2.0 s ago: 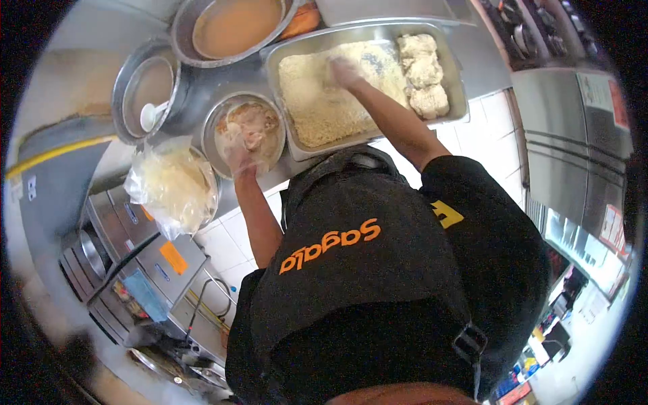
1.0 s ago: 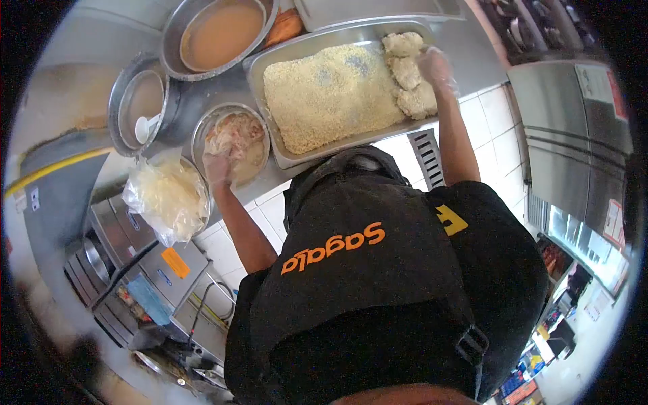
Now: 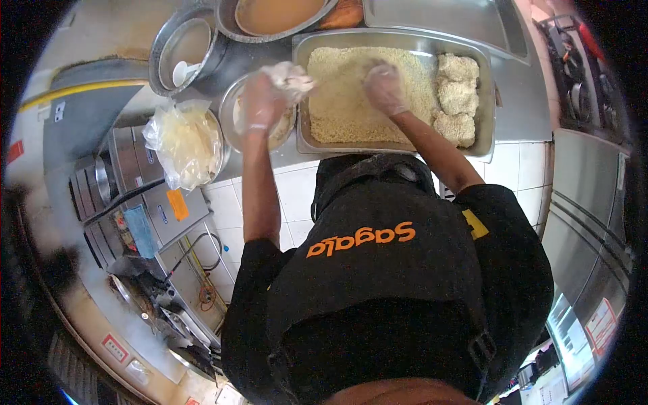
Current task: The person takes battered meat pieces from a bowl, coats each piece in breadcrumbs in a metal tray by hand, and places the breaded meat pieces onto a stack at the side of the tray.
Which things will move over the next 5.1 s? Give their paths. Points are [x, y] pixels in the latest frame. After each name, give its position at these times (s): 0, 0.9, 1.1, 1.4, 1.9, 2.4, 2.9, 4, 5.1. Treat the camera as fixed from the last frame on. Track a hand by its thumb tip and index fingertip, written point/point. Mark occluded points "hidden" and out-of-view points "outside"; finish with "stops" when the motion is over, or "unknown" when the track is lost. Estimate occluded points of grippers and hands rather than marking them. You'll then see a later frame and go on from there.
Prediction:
breaded meat piece: [290, 80] [337, 89] [337, 89] [337, 89] hidden hidden hidden hidden [357, 83]
left hand: [281, 84]/[279, 76] [275, 130]/[268, 120] [280, 129]/[275, 120] [283, 124]/[278, 116] [267, 115]/[265, 108] [269, 118]/[267, 117] [262, 125]/[263, 122] [262, 116]/[263, 116] [254, 123]/[256, 116]
right hand: [364, 78]/[369, 67] [391, 95]/[394, 94] [398, 118]/[396, 114] [363, 88]/[357, 91] [318, 85]/[329, 78] [326, 73]/[336, 66] [329, 99]/[343, 94] [320, 106]/[324, 105] [357, 90]/[368, 77]

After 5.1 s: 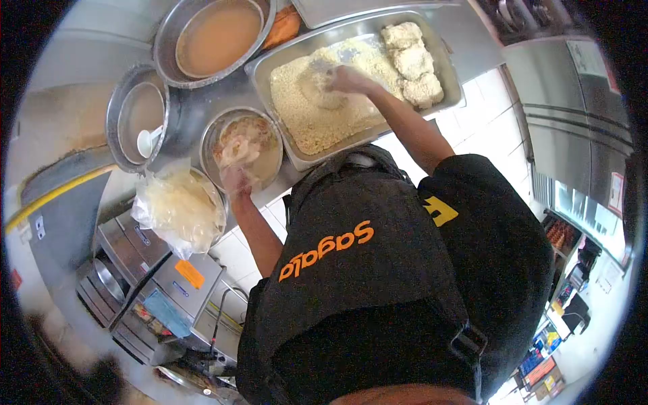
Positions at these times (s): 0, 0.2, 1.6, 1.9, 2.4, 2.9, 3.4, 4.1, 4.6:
breaded meat piece: [322, 85] [360, 79] [424, 87] stops
breaded meat piece: hidden [238, 154] [226, 153] [262, 106] [306, 102] [309, 104] [309, 104] hidden hidden
left hand: [241, 161]/[239, 154] [237, 163]/[231, 158] [233, 164]/[224, 149] [273, 109]/[276, 102] [311, 114]/[309, 107] [231, 149]/[222, 150] [259, 148]/[254, 147] [249, 148]/[244, 149] [252, 155]/[249, 150]
right hand: [326, 90]/[329, 75] [359, 81]/[369, 65] [303, 103]/[296, 100] [345, 77]/[343, 78] [348, 70]/[350, 74] [342, 92]/[349, 89] [335, 94]/[332, 97] [288, 102]/[295, 89] [286, 92]/[292, 84]

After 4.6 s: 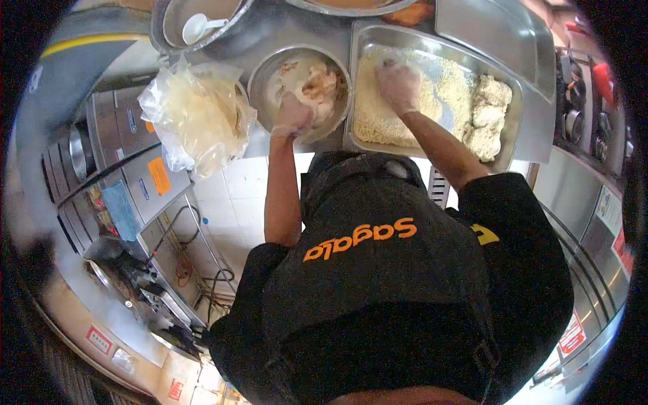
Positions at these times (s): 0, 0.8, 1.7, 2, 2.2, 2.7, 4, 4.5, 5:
breaded meat piece: hidden hidden hidden hidden hidden [409, 72] [496, 92] stops
breaded meat piece: hidden hidden hidden hidden hidden hidden [284, 90] [296, 94] [410, 84]
left hand: [309, 105]/[307, 97] [301, 103]/[303, 100] [303, 92]/[312, 85] [301, 91]/[315, 88] [307, 106]/[304, 99] [294, 122]/[296, 111] [283, 104]/[281, 96] [292, 105]/[289, 93] [409, 91]/[404, 81]
right hand: [381, 70]/[388, 65] [404, 99]/[408, 89] [381, 102]/[373, 100] [398, 92]/[403, 91] [393, 74]/[399, 74] [395, 73]/[407, 61] [455, 112]/[456, 112] [371, 102]/[366, 101] [435, 96]/[431, 90]

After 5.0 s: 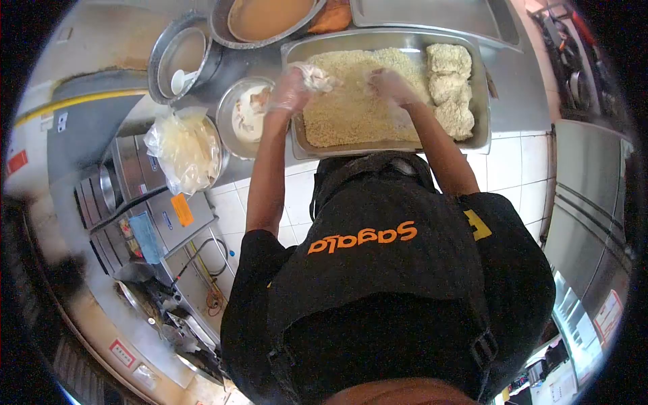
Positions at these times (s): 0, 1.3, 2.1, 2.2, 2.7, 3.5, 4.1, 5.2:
breaded meat piece: [317, 79] hidden hidden hidden hidden hidden [354, 90] hidden
left hand: [316, 85]/[312, 78] [280, 125]/[278, 123] [254, 114]/[257, 114] [257, 119]/[260, 117] [255, 127]/[256, 124] [255, 117]/[256, 113] [256, 121]/[256, 117] [259, 138]/[258, 132]
right hand: [371, 84]/[369, 81] [366, 105]/[371, 107] [330, 80]/[337, 76] [326, 83]/[330, 75] [318, 85]/[327, 76] [334, 110]/[347, 106] [361, 109]/[365, 100] [343, 89]/[352, 86]

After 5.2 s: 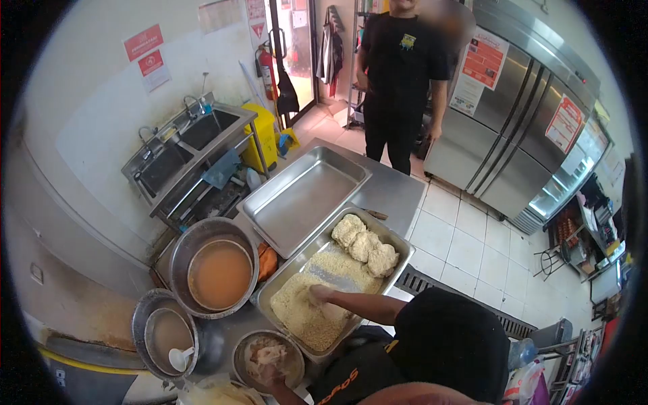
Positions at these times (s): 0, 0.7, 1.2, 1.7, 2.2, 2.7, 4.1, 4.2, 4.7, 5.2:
breaded meat piece: hidden hidden [312, 286] [315, 299] [314, 290] [316, 292] [363, 244] stops
battered meat piece: hidden hidden hidden hidden hidden hidden [267, 364] [269, 353] [300, 310] [302, 313]
left hand: [280, 376]/[275, 372] [272, 369]/[265, 362] [275, 373]/[274, 371] [265, 363]/[263, 361] [264, 361]/[263, 357] [260, 361]/[263, 354] [274, 363]/[267, 361] [281, 350]/[274, 347] [305, 314]/[300, 311] [264, 368]/[258, 362]
right hand: [309, 305]/[312, 299] [311, 311]/[308, 303] [318, 301]/[318, 289] [315, 342]/[309, 342] [310, 292]/[314, 288] [321, 291]/[323, 280] [296, 309]/[300, 312] [303, 299]/[308, 302] [326, 278]/[330, 281] [317, 298]/[314, 295]

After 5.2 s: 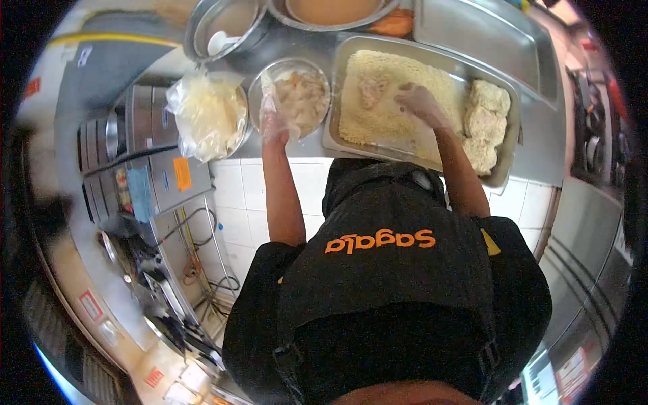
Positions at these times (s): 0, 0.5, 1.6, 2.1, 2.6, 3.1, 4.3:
left hand: [275, 101]/[278, 92] [252, 94]/[269, 79] [312, 90]/[300, 76] [315, 105]/[308, 80] [304, 113]/[301, 113] [289, 105]/[290, 104] [291, 108]/[292, 104]
right hand: [397, 98]/[399, 94] [305, 130]/[314, 128] [435, 85]/[430, 80] [361, 69]/[364, 63] [351, 86]/[361, 77] [359, 75]/[373, 65] [363, 119]/[363, 111]

